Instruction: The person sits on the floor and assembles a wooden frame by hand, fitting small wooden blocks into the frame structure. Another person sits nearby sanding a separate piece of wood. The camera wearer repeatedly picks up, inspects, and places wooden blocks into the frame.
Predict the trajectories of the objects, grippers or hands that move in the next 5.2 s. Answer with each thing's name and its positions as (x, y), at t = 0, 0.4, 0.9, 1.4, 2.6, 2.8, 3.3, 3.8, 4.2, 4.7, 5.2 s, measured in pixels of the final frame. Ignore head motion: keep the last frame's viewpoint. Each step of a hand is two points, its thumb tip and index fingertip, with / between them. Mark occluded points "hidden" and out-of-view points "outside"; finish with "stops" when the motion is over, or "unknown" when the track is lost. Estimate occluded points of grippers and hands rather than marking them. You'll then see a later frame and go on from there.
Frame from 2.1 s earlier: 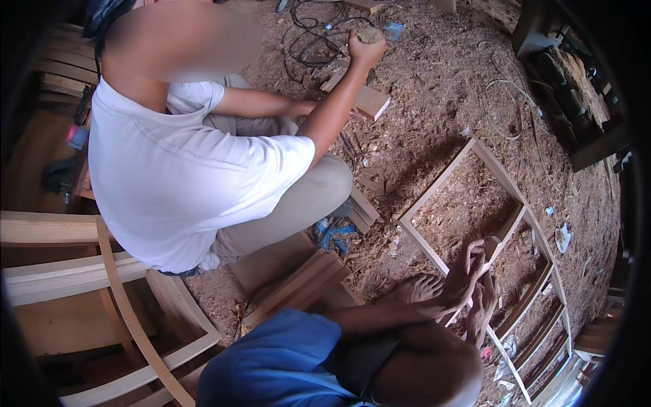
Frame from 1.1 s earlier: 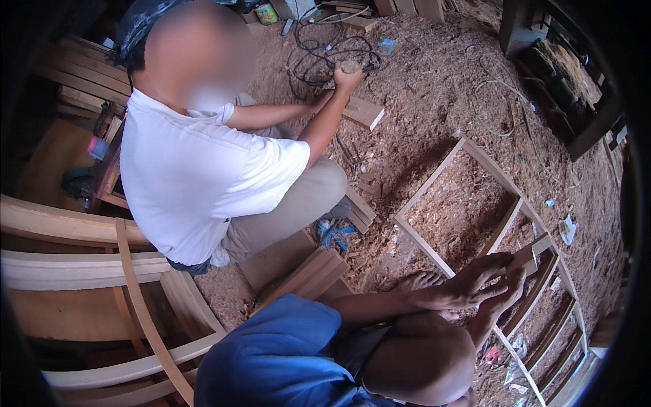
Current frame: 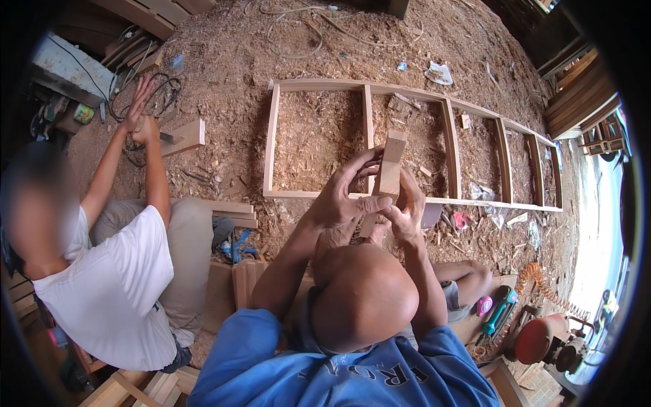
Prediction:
long wooden strip: (380, 188) (390, 188) (357, 166) (356, 168) (341, 185) (344, 187) (348, 180) (355, 175) (359, 173) (363, 175) (342, 183)
small wooden block: (388, 179) (398, 190) (374, 168) (378, 168) (376, 171) (379, 175) (384, 170) (386, 168) (388, 169) (392, 172) (396, 216)
left hand: (385, 208)/(380, 147) (409, 207)/(393, 158) (390, 174)/(353, 152) (388, 176)/(354, 153) (363, 175)/(349, 149) (367, 180)/(353, 151) (369, 171)/(362, 150) (372, 161)/(366, 144) (374, 160)/(371, 157) (379, 165)/(372, 159) (348, 178)/(351, 181)
right hand: (377, 206)/(380, 168) (406, 213)/(389, 182) (372, 188)/(388, 162) (371, 174)/(379, 158) (356, 184)/(369, 163) (358, 186)/(374, 165) (364, 180)/(376, 165) (367, 177)/(380, 161) (371, 177)/(382, 162) (373, 179)/(385, 162) (379, 218)/(388, 210)

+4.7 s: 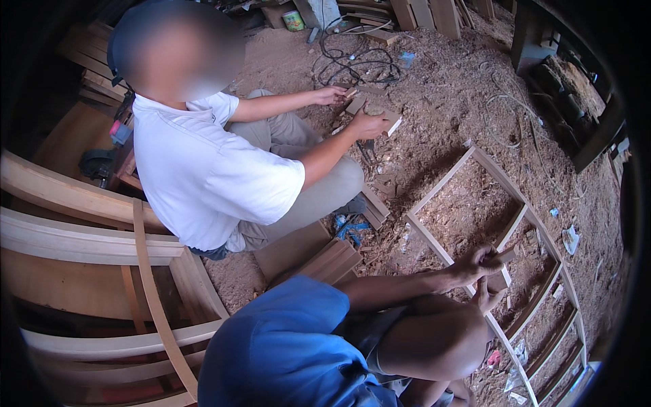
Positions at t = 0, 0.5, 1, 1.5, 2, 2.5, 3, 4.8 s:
long wooden strip: (486, 265) (471, 258) (458, 236) (452, 243) (450, 240) (455, 252) (459, 261) (500, 298)
small wooden block: (497, 280) (471, 313) (459, 329) outside (430, 406) (433, 401) (434, 395) (529, 337)
left hand: (502, 267)/(498, 259) (479, 258)/(475, 261) (462, 237)/(464, 238) (463, 248)/(460, 246) (459, 248)/(456, 246) (460, 253)/(454, 260) (460, 266)/(461, 257) (531, 312)/(526, 304)
right hand: (484, 274)/(498, 269) (463, 303)/(470, 304) (456, 328)/(459, 328) (493, 379)/(497, 361) (450, 374)/(439, 364) (450, 381)/(467, 377) (421, 391)/(451, 391) (532, 330)/(540, 322)

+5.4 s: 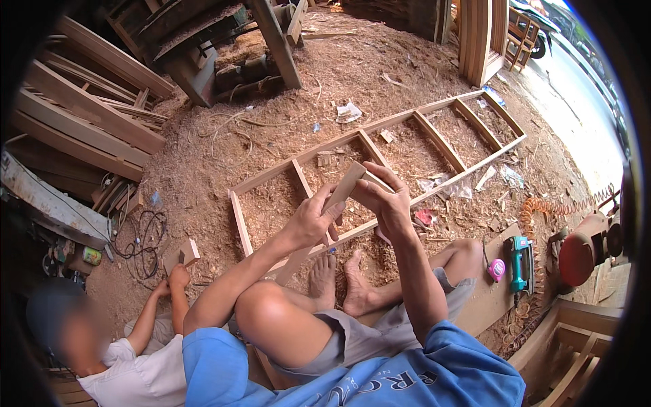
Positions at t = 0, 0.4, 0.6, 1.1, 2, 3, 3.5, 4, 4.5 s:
long wooden strip: (320, 219) (322, 220) (322, 226) (324, 225) (233, 199) (230, 239) (205, 247) (245, 222) (262, 202)
small wooden block: (372, 185) (371, 187) (372, 184) (363, 176) (321, 154) (241, 155) (220, 189) (248, 168) (263, 135)
left hand: (345, 203)/(342, 188) (346, 201)/(343, 190) (348, 198)/(346, 189) (348, 180)/(348, 172) (236, 196)/(238, 184) (202, 182)/(208, 168) (187, 204)/(187, 189) (238, 184)/(227, 164) (253, 139)/(249, 126)
right hand: (362, 183)/(363, 165) (364, 178)/(365, 164) (365, 176)/(368, 162) (372, 154)/(362, 148) (335, 163)/(329, 136) (239, 170)/(233, 137) (221, 206)/(218, 179) (252, 178)/(244, 157) (257, 113)/(254, 120)

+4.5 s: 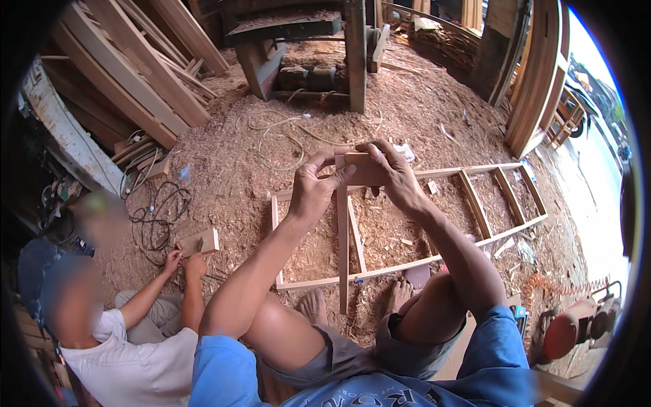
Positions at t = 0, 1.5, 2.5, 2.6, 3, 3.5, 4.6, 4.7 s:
long wooden strip: (343, 232) (336, 225) (343, 227) (341, 226) (333, 217) (329, 207) (341, 228) (341, 229)
small wooden block: (365, 169) (335, 171) (342, 170) (341, 170) (338, 165) (340, 160) (337, 170) (338, 171)
left hand: (354, 169)/(348, 153) (331, 171)/(325, 162) (335, 165)/(331, 161) (335, 163)/(332, 160) (331, 155)/(327, 154) (331, 154)/(316, 141) (328, 160)/(327, 161) (329, 160)/(328, 161)
right hand: (370, 147)/(356, 149) (331, 155)/(329, 158) (339, 153)/(339, 157) (340, 153)/(339, 156) (339, 149)/(339, 147) (340, 146)/(340, 141) (335, 153)/(337, 154) (335, 153)/(337, 155)

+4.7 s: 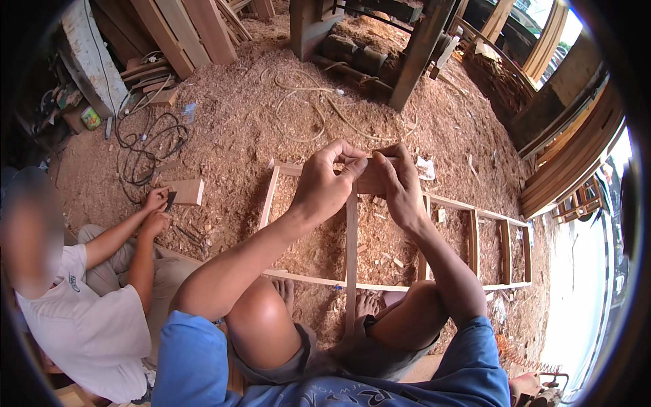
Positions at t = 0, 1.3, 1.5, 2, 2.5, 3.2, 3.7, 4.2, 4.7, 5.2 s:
long wooden strip: (352, 244) (361, 163) (364, 165) (376, 160) (374, 162) (371, 163) (413, 187) (435, 199) (418, 174) (371, 172)
small wooden block: (372, 176) (353, 123) (355, 126) (374, 124) (368, 123) (367, 126) (367, 127) (448, 117) (455, 121) (388, 105)
left hand: (369, 160)/(365, 160) (332, 121)/(332, 122) (334, 123)/(334, 124) (344, 126)/(345, 119) (353, 135)/(349, 118) (347, 133)/(345, 124) (340, 131)/(342, 114) (339, 208)/(338, 192) (341, 205)/(349, 191) (346, 138)/(356, 131)
right hand: (378, 155)/(377, 155) (347, 164)/(385, 105) (352, 168)/(382, 113) (372, 163)/(400, 114) (370, 164)/(394, 112) (369, 166)/(390, 112) (374, 169)/(390, 113) (424, 144)/(467, 123) (421, 137)/(470, 132) (358, 141)/(409, 108)

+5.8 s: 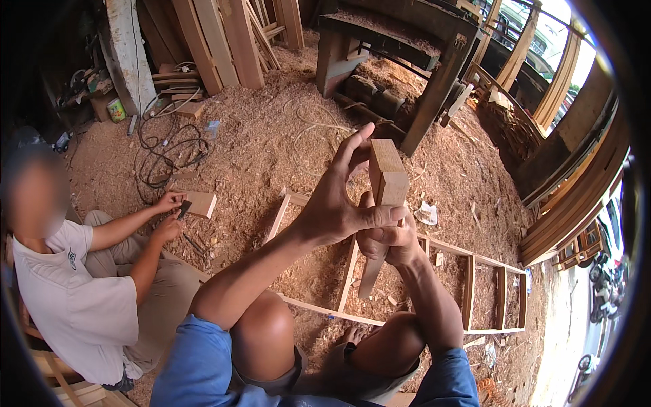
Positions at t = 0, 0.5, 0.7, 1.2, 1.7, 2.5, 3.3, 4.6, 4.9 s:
long wooden strip: (376, 229) (375, 246) (362, 234) (303, 258) (311, 271) (316, 277) (323, 283) (357, 242) (332, 255)
small wooden block: (391, 175) (369, 169) (339, 151) (363, 182) (373, 206) (374, 212) (382, 211) (350, 165) (343, 151)
left hand: (403, 224)/(367, 127) (393, 187)/(350, 137) (358, 157)/(335, 134) (330, 157)/(382, 165) (350, 180)/(380, 181) (357, 196)/(382, 184) (360, 196)/(391, 188) (365, 189)/(349, 142) (310, 150)/(346, 131)
right hand: (374, 231)/(367, 175) (386, 202)/(364, 183) (400, 184)/(382, 176) (376, 216)/(393, 174) (362, 227)/(378, 174) (359, 234)/(376, 184) (363, 233)/(378, 181) (377, 216)/(372, 199) (374, 215)/(367, 204)

